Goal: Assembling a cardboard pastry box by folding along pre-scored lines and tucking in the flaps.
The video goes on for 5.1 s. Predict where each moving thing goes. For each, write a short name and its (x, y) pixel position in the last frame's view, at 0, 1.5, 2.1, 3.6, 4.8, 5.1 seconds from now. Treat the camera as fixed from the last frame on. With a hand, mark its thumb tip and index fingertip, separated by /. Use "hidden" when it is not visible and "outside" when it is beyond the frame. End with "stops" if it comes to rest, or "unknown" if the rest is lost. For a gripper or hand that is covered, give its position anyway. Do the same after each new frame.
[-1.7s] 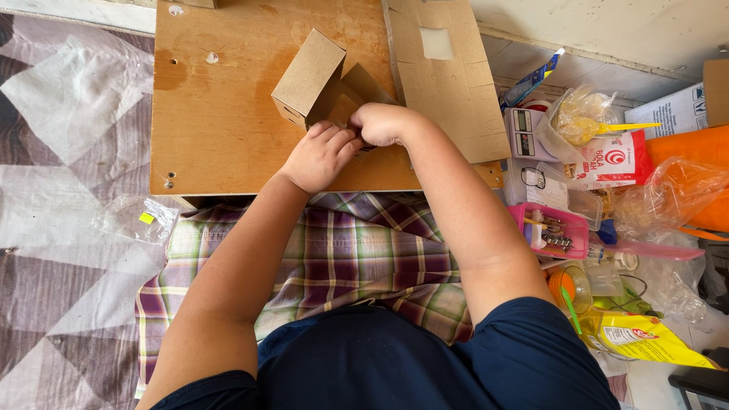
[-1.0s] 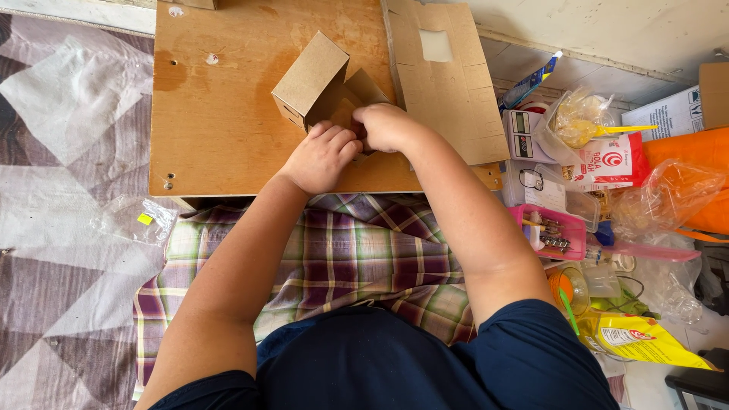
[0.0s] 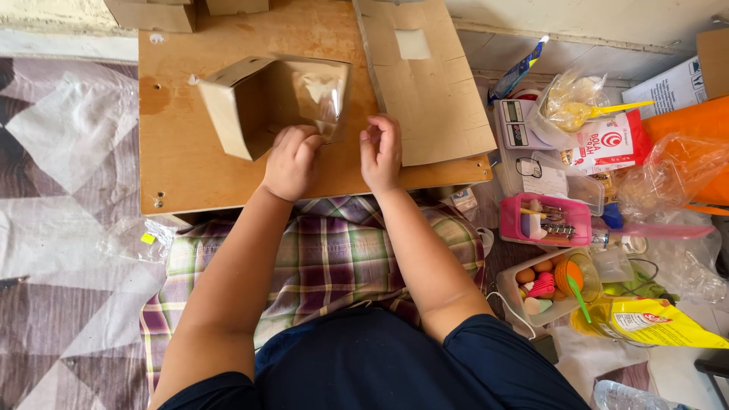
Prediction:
brown cardboard pastry box with window: (277, 105) (325, 136) (321, 137) (343, 121) (345, 150) (342, 154)
left hand: (316, 142)/(322, 138) (309, 157)/(294, 100) (296, 128)/(292, 125) (346, 178)/(317, 130) (312, 192)/(332, 126) (313, 196)/(332, 131)
right hand: (367, 129)/(370, 120) (358, 138)/(373, 104) (348, 134)/(360, 106) (320, 172)/(326, 174) (328, 150)/(322, 154) (357, 188)/(357, 188)

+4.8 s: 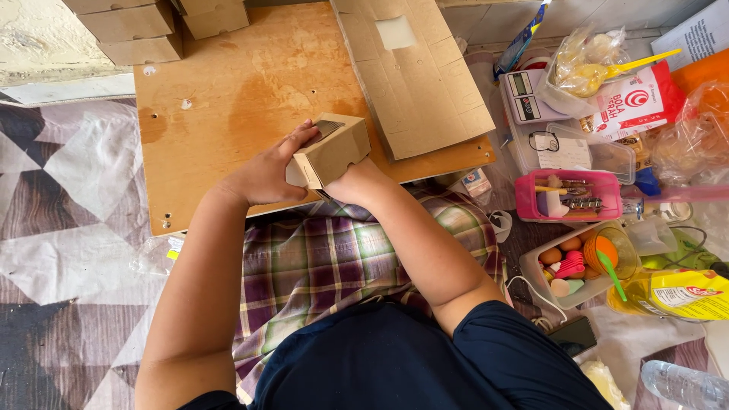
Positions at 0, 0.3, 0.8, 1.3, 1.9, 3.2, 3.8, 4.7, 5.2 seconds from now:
brown cardboard pastry box with window: (330, 153) (332, 156) (331, 161) (310, 141) (309, 139) (300, 125) (302, 124) (304, 124) (312, 129)
left hand: (304, 199)/(316, 131) (307, 201)/(318, 135) (331, 205)/(295, 141) (300, 167)/(275, 120) (293, 171)/(273, 124) (314, 175)/(285, 141) (288, 140)/(280, 145) (267, 108)/(262, 94) (281, 114)/(269, 93)
right hand: (310, 156)/(308, 160) (351, 188)/(351, 188) (364, 161)/(360, 145) (351, 128)/(348, 120) (353, 139)/(349, 118) (352, 144)/(328, 135) (354, 143)/(330, 139) (345, 141)/(332, 141) (329, 87)/(324, 86)

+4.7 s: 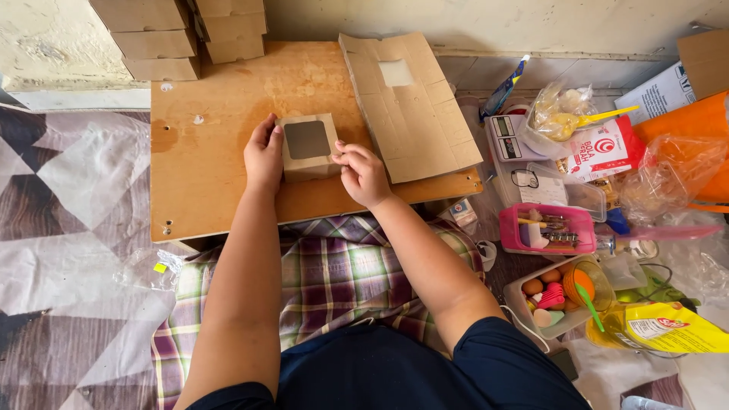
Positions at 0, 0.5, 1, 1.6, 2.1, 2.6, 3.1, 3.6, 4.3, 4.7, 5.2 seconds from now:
brown cardboard pastry box with window: (309, 146) (315, 152) (316, 150) (312, 150) (310, 151) (312, 150) (320, 157) (317, 167) stops
left hand: (275, 129)/(271, 116) (287, 135)/(277, 116) (289, 134)/(289, 118) (286, 135)/(288, 115) (308, 180)/(310, 163) (312, 179)/(311, 164) (292, 157)/(295, 140) (293, 152)/(284, 151) (282, 137)/(288, 138) (248, 166)/(235, 152) (175, 341)/(183, 371)
right hand: (345, 164)/(334, 163) (333, 115)/(328, 114) (337, 113)/(341, 101) (311, 179)/(309, 160) (317, 179)/(317, 169) (320, 178)/(322, 169) (340, 149)/(337, 125) (328, 156)/(324, 145) (330, 155)/(326, 144) (331, 153)/(326, 143) (360, 141)/(343, 129)

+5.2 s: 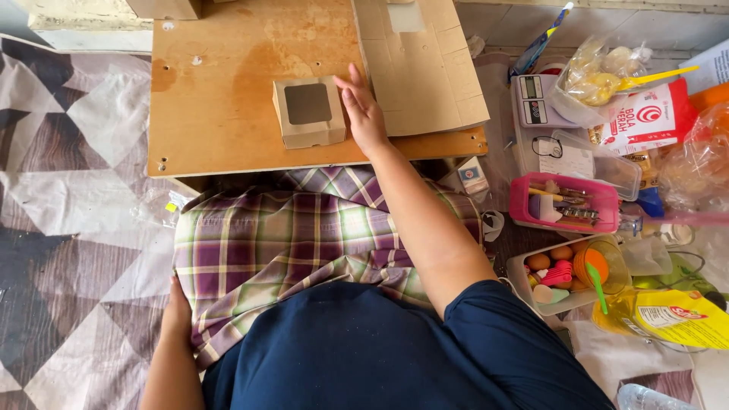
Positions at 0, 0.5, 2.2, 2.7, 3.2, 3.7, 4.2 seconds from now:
left hand: (173, 275)/(184, 304) (129, 301)/(138, 308) (73, 390)/(79, 396) (277, 382)/(266, 354) (240, 378)/(229, 393) (262, 297)/(242, 342) (305, 240)/(282, 261)
right hand: (346, 90)/(334, 78) (350, 133)/(351, 111) (364, 162)/(363, 138) (379, 157)/(381, 139) (389, 161)/(387, 145) (386, 169)/(383, 156) (385, 171)/(383, 159)

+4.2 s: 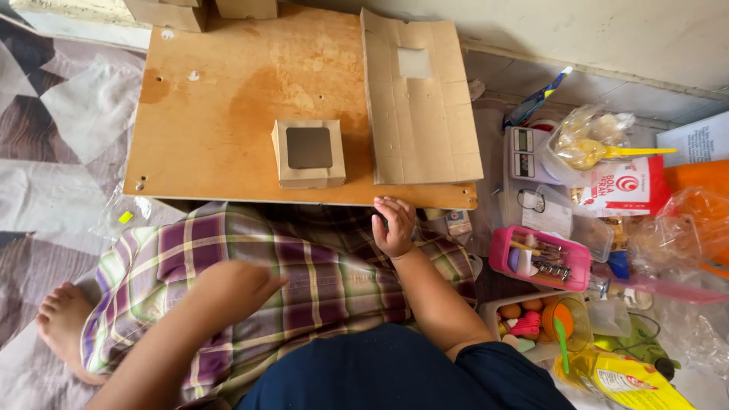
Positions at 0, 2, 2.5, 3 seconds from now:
right hand: (374, 217)/(374, 204) (337, 284)/(324, 262) (342, 292)/(333, 267) (340, 290)/(334, 268)

